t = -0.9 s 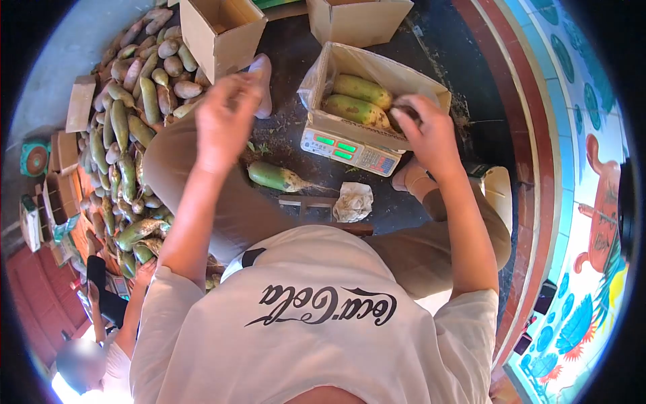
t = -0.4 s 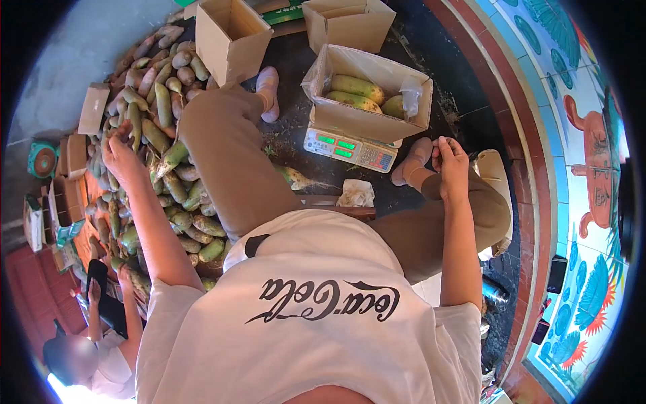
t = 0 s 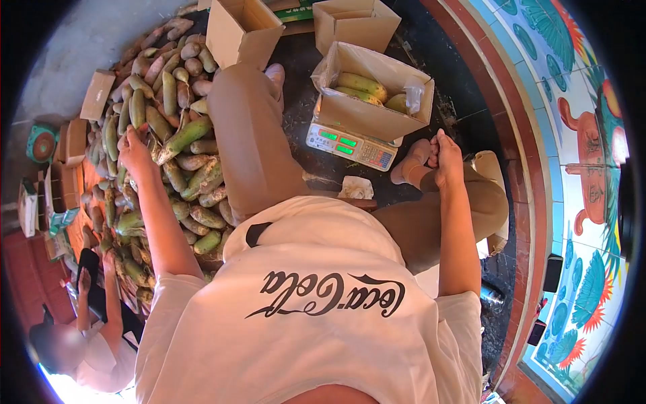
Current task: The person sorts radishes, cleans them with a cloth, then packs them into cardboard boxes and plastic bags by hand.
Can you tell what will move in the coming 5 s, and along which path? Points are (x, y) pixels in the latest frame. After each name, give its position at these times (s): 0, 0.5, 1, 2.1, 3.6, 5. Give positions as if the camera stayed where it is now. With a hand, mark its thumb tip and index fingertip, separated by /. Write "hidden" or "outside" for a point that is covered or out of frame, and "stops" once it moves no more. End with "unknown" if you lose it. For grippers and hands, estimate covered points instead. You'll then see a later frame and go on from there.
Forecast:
clear plastic bag of radishes: (368, 91) (368, 91) (369, 89) (384, 84) (376, 98) (375, 105)
left hand: (131, 128)/(140, 124) (143, 121)/(141, 118) (289, 37)/(281, 35) (375, 45)/(372, 50) (385, 67)/(389, 72) (378, 70)/(379, 75)
right hand: (439, 130)/(434, 141) (439, 131)/(436, 134) (421, 94)/(434, 95) (432, 66)/(428, 75) (402, 84)/(399, 86) (396, 77)/(394, 82)

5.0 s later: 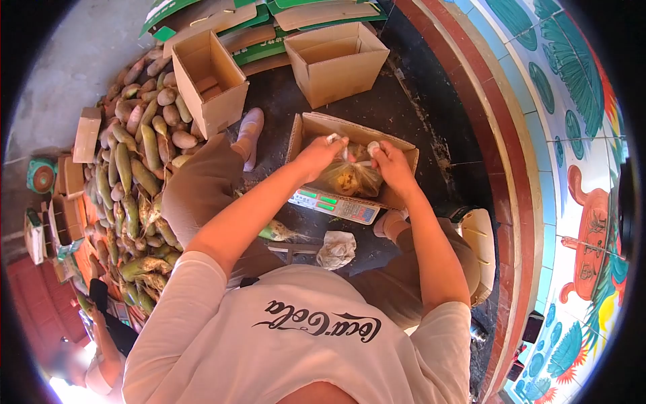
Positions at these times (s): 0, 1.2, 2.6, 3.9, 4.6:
open brown cardboard box: (352, 162) (352, 162) (362, 155) (368, 357) (367, 359)
clear plastic bag of radishes: (351, 175) (353, 179) (362, 165) (367, 355) (373, 357)
left hand: (350, 146)/(351, 150) (359, 157)/(361, 152) (304, 139)/(293, 132) (470, 327)/(471, 318) (405, 159)/(398, 146)
right hand: (372, 152)/(371, 153) (358, 157)/(356, 148) (417, 185)/(416, 184) (376, 385)/(377, 389) (365, 330)/(373, 326)

